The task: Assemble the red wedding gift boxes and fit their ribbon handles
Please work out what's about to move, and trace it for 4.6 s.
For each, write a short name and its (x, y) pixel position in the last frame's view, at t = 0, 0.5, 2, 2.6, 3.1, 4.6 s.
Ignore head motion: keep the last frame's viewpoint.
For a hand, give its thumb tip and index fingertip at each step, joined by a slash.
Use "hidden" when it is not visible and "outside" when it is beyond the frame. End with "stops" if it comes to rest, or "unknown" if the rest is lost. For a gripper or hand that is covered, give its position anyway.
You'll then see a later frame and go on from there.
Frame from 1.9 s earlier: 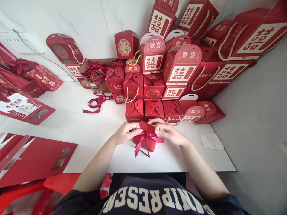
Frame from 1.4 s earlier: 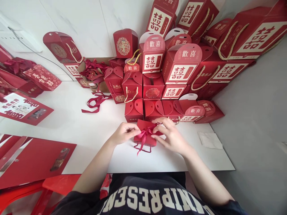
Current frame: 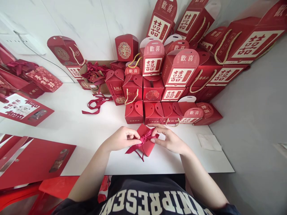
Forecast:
left hand: (142, 141)/(139, 143) (141, 139)/(134, 141) (137, 130)/(134, 138) (143, 137)/(142, 136) (142, 136)/(141, 138) (138, 128)/(131, 135)
right hand: (152, 140)/(153, 140) (152, 135)/(154, 141) (152, 133)/(155, 139) (150, 132)/(150, 134) (152, 129)/(154, 132) (150, 129)/(153, 137)

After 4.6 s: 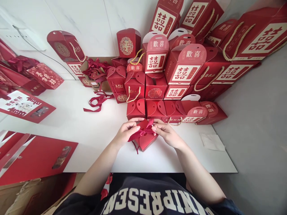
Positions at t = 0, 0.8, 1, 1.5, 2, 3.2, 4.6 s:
left hand: (140, 126)/(133, 133) (144, 140)/(134, 137) (144, 140)/(133, 138) (143, 141)/(132, 137) (140, 134)/(131, 136) (144, 135)/(145, 135) (141, 132)/(137, 136)
right hand: (152, 127)/(155, 136) (160, 124)/(155, 126) (154, 131)/(155, 134) (155, 136)/(158, 139) (154, 135)/(157, 140) (149, 130)/(150, 131) (156, 147)/(157, 148)

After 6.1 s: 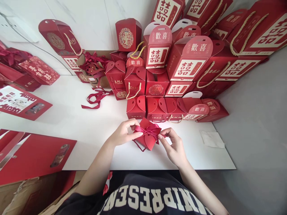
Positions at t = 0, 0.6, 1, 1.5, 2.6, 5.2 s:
red gift box with satin ribbon bow: (147, 134) (147, 134) (145, 135) (146, 136) (146, 136) (37, 86)
red paper gift bag with small picture: (40, 156) (40, 156) (40, 156) (40, 156) (40, 156) (70, 130)
left hand: (142, 131)/(137, 132) (139, 135)/(136, 138) (147, 138)/(133, 133) (149, 131)/(133, 132) (145, 138)/(134, 132) (62, 118)/(51, 118)
right hand: (160, 135)/(161, 138) (156, 128)/(155, 126) (153, 135)/(155, 139) (155, 135)/(156, 141) (157, 130)/(159, 139) (146, 142)/(145, 145)

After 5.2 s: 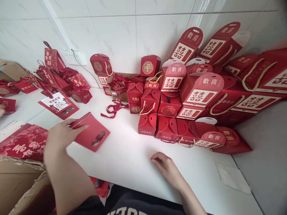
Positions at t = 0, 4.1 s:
red paper gift bag with small picture: (92, 133) (134, 109)
left hand: (90, 121)/(82, 119) (106, 123)/(108, 123)

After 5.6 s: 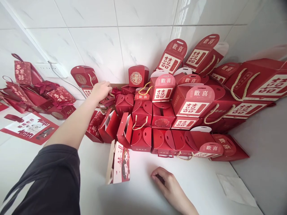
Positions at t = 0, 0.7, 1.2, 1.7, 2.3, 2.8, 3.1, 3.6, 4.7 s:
white and red gift bag with cartoon couple: (119, 163) (119, 163) (119, 163) (119, 163) (119, 163) (119, 163) (119, 163) (119, 163) (131, 173)
gold handle strap: hidden (123, 100) (139, 148) outside (140, 205) (154, 190) (144, 189) (138, 179) outside
left hand: (110, 91)/(110, 93) (114, 88)/(116, 90) (128, 125)/(124, 129) (152, 190)/(159, 188) (154, 162)/(163, 156) (152, 156)/(163, 153) (156, 154)/(158, 158) (129, 144)/(128, 136) (122, 164)/(124, 161)
right hand: (154, 176)/(153, 180) (159, 173)/(155, 168) (156, 174)/(153, 171) (179, 197)/(170, 201) (161, 170)/(162, 167) (167, 159)/(164, 162) (168, 164)/(164, 159) (172, 180)/(164, 179) (188, 210)/(188, 212)

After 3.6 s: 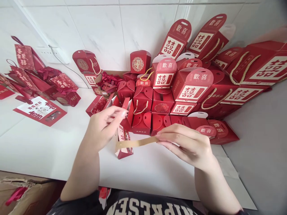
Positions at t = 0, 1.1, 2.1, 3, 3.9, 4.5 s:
white and red gift bag with cartoon couple: (124, 143) (131, 146) (158, 149) (159, 149) (160, 154) (164, 158)
gold handle strap: (136, 143) (166, 178) (151, 153) (151, 155) (150, 150) (151, 149)
left hand: (129, 118)/(128, 114) (122, 139)/(125, 137) (153, 143)/(157, 144) (153, 145)/(159, 145) (160, 153)/(159, 149) (162, 158)/(157, 151)
right hand: (164, 145)/(157, 141) (176, 169)/(176, 170) (161, 155)/(161, 154) (160, 148)/(160, 146) (173, 143)/(169, 142) (164, 150)/(161, 151)

